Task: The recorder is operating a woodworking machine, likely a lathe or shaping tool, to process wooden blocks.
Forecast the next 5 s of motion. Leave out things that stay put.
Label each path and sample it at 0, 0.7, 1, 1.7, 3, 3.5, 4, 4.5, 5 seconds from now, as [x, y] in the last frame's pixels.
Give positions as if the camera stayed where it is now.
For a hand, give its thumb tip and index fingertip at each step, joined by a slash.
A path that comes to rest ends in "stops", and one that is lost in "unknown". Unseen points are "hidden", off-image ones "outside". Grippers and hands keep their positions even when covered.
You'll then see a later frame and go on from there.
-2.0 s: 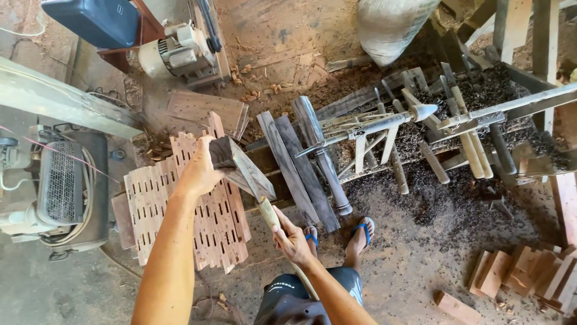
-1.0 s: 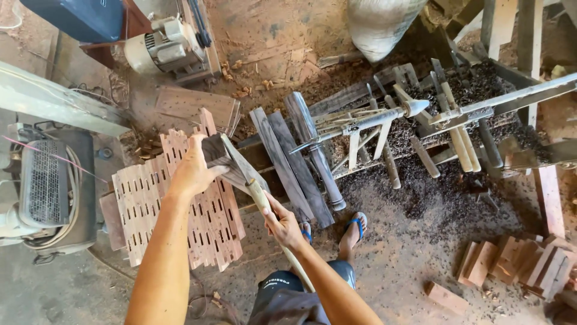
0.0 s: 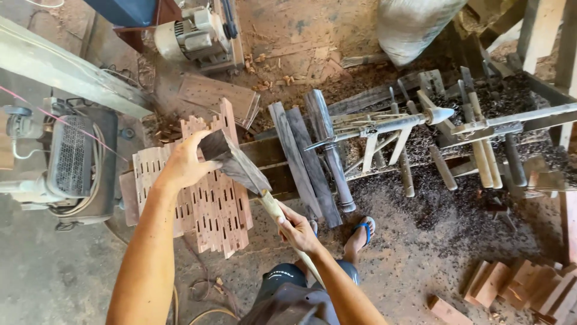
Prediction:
dark square wooden block: [233, 161] [231, 165] [232, 168] [250, 172] hidden hidden [261, 167] stops
long chisel with pale wooden handle: [274, 209] [267, 212] [266, 209] [346, 230] [426, 144] [419, 148] [416, 160] stops
left hand: [220, 165]/[212, 133] [215, 169]/[208, 137] [218, 174]/[212, 142] [248, 186]/[236, 158] unknown
right hand: [279, 219]/[274, 201] [271, 220]/[268, 201] [269, 217]/[268, 198] [344, 245]/[348, 228] [414, 158]/[423, 146] [414, 176]/[412, 174] outside [504, 240]/[500, 241] [497, 214]/[499, 222]

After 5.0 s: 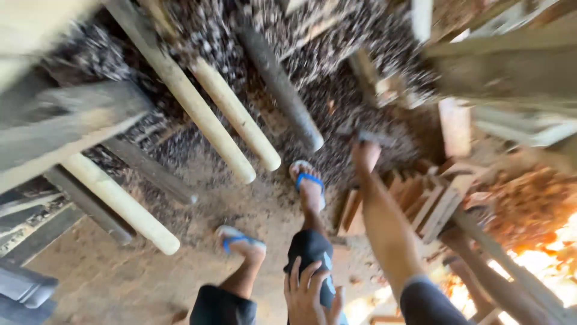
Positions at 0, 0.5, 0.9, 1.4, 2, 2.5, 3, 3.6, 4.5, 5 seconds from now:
cross-shaped wooden marking gauge: [365, 135] outside outside hidden hidden hidden hidden hidden hidden hidden
left hand: [341, 292]/[328, 273] outside outside outside unknown
right hand: [355, 137]/[360, 145] outside outside unknown

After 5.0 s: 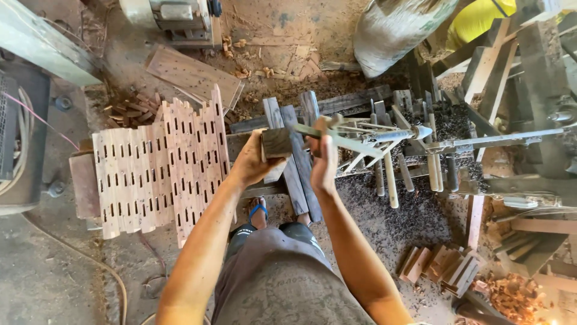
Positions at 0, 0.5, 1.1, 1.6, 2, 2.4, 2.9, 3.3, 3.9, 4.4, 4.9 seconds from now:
dark square wooden block: [277, 149] [276, 184] [298, 204] [289, 169] [285, 153] [286, 149] [283, 155] [284, 154] [283, 152] [282, 157] [282, 157]
cross-shaped wooden marking gauge: [323, 134] [316, 177] [336, 177] [352, 173] [315, 146] [309, 137] [306, 140] [321, 122] [306, 153] [307, 128] [302, 123]
left hand: [287, 159]/[274, 136] [276, 204]/[277, 159] [298, 223]/[289, 173] [302, 186]/[288, 154] [294, 169]/[281, 138] [295, 162]/[279, 130] [292, 170]/[276, 140] [295, 174]/[279, 141] [293, 169]/[277, 138] [290, 175]/[277, 142] [290, 177]/[277, 144]
right hand: [330, 140]/[312, 137] [330, 181]/[310, 166] [343, 181]/[320, 177] [362, 178]/[342, 166] [317, 144]/[307, 137] [308, 135]/[294, 138] [301, 141]/[302, 134] [310, 128]/[317, 112] [302, 156]/[308, 139] [300, 135]/[315, 110] [290, 154]/[299, 106]

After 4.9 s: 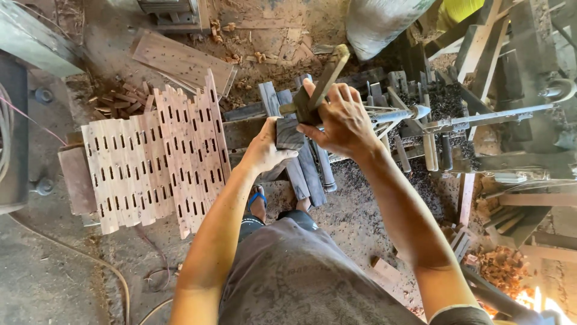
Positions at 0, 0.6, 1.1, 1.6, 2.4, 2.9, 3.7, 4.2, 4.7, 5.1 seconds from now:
dark square wooden block: [288, 135] [268, 145] [292, 165] [309, 140] [307, 136] [299, 147] [309, 176] [305, 172] [305, 153] [311, 142]
cross-shaped wooden marking gauge: [312, 97] [331, 134] [324, 151] [335, 131] [330, 139] [344, 127] [341, 129] [344, 142] [380, 129] [336, 138]
left hand: [296, 156]/[283, 122] [286, 149]/[255, 135] [298, 187]/[293, 135] [318, 157]/[299, 121] [317, 153]/[305, 122] [314, 160]/[291, 135] [321, 189]/[309, 157] [314, 195]/[296, 144] [307, 173]/[307, 135] [316, 158]/[309, 122]
right hand: [300, 130]/[309, 79] [345, 133]/[326, 131] [331, 154]/[316, 148] [337, 127]/[321, 128] [330, 139]/[324, 128] [346, 126]/[341, 114] [344, 128]/[335, 126] [354, 144]/[340, 136] [386, 136]/[369, 121] [338, 138]/[326, 133]

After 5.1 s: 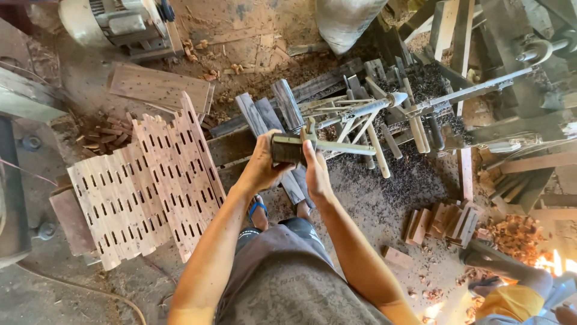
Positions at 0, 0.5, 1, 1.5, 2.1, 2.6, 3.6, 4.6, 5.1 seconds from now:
dark square wooden block: [286, 151] [287, 144] [277, 147] [277, 149] [278, 151] [289, 179] [232, 122] [267, 146] [259, 145]
cross-shaped wooden marking gauge: [310, 143] [310, 139] [299, 130] [300, 136] [373, 130] [336, 148] [372, 153] [288, 133] [282, 140]
left hand: [294, 165]/[279, 132] [294, 149]/[283, 128] [285, 159]/[270, 128] [288, 163]/[270, 133] [289, 167]/[272, 136] [293, 196]/[279, 163] [247, 137]/[213, 122] [279, 160]/[259, 135] [271, 161]/[254, 135]
right hand: [312, 142]/[301, 139] [307, 141]/[305, 135] [293, 132]/[294, 118] [296, 138]/[297, 124] [376, 135]/[383, 116] [339, 156]/[341, 140] [377, 163]/[369, 138] [286, 139]/[285, 136] [279, 145]/[280, 126]

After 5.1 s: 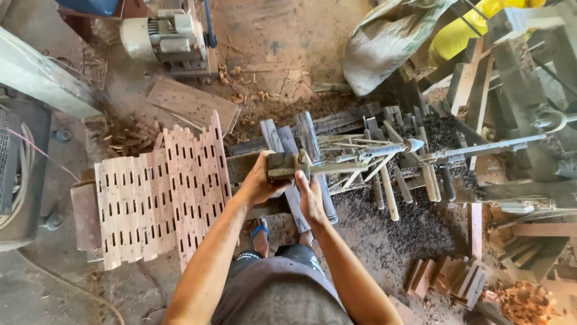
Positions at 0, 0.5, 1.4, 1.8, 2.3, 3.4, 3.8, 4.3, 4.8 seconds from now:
dark square wooden block: [280, 168] [287, 177] [314, 199] [300, 183] [297, 187] [298, 205] [291, 194] [285, 177] [285, 179]
cross-shaped wooden marking gauge: [304, 167] [309, 150] [339, 190] [321, 170] [319, 173] [328, 175] [333, 165] [308, 172] [308, 178]
left hand: [289, 185]/[277, 158] [293, 194]/[285, 164] [318, 214]/[312, 173] [308, 198]/[299, 169] [305, 204]/[297, 174] [297, 223]/[299, 181] [303, 214]/[286, 185] [296, 194]/[281, 166] [293, 193]/[279, 167]
right hand: [301, 170]/[303, 153] [302, 156]/[312, 137] [345, 193]/[337, 178] [322, 176]/[317, 163] [315, 178]/[318, 163] [336, 178]/[324, 174] [337, 174]/[334, 162] [304, 172]/[304, 159] [301, 177]/[301, 164]

